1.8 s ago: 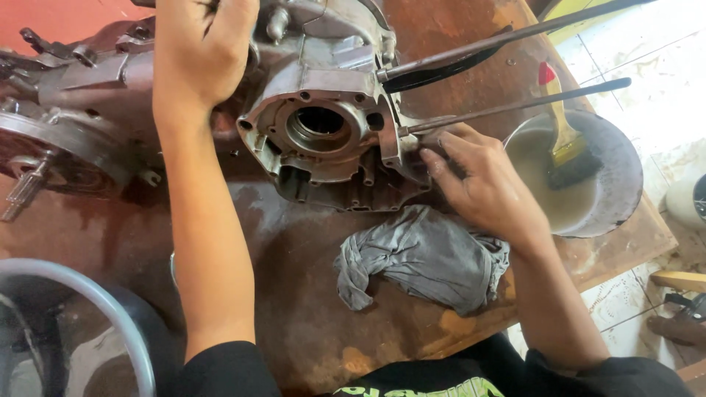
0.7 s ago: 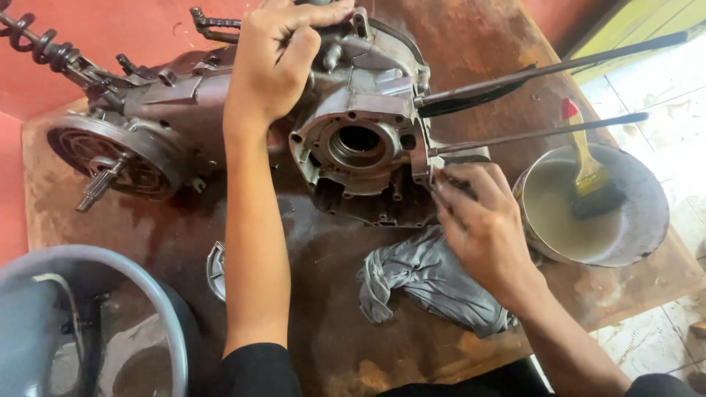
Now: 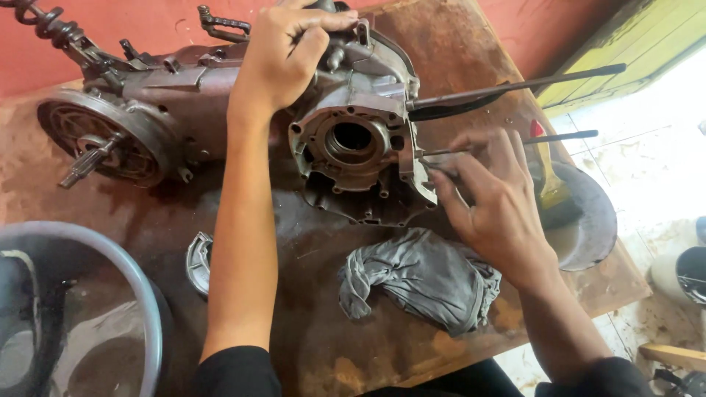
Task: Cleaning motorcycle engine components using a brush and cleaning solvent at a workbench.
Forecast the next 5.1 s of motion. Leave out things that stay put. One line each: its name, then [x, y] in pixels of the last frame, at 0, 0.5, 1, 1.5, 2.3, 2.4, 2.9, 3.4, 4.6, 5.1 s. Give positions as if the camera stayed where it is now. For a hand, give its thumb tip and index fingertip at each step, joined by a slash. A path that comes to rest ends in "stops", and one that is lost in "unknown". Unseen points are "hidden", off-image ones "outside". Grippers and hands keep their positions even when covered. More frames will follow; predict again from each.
small dark folded piece of sandpaper: [441, 164] [424, 135] [415, 147] [523, 227] [545, 214] [514, 195] [413, 149] [420, 130] [439, 100] [418, 135]
left hand: [321, 31]/[349, 17] [317, 29]/[347, 13] [319, 23]/[343, 14] [318, 35]/[345, 25] [317, 23]/[333, 19] [321, 27]/[314, 34] [315, 29]/[343, 17] [325, 33]/[352, 17] [325, 37]/[350, 20] [318, 35]/[345, 16]
right hand: [436, 177]/[443, 169] [403, 135]/[418, 129] [404, 150]/[423, 144] [516, 240]/[516, 219] [544, 227]/[553, 209] [510, 207]/[524, 176] [421, 155]/[422, 146] [428, 128]/[424, 120] [451, 110]/[443, 92] [418, 143]/[413, 115]

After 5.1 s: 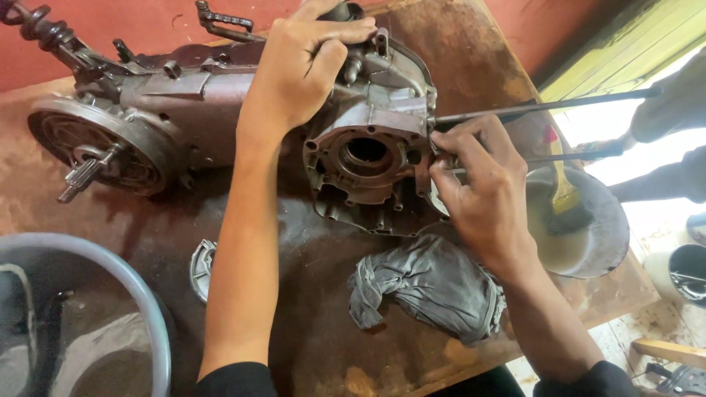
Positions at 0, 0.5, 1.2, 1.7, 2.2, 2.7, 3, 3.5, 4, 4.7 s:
small dark folded piece of sandpaper: [440, 153] [443, 146] [463, 86] [426, 115] [427, 118] [437, 124] [439, 109] [425, 125] stops
right hand: [439, 160]/[437, 133] [450, 163]/[444, 135] [468, 99]/[484, 72] [442, 112]/[436, 101] [442, 111]/[419, 107] [444, 129]/[426, 124] [448, 126]/[427, 115] [445, 130]/[426, 118] [444, 121]/[425, 110] [443, 130]/[421, 121]

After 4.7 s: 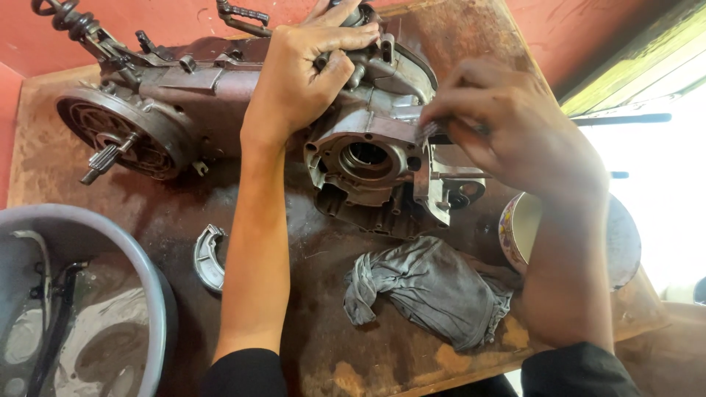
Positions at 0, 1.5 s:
right hand: [442, 141]/[419, 131] [443, 123]/[428, 114]

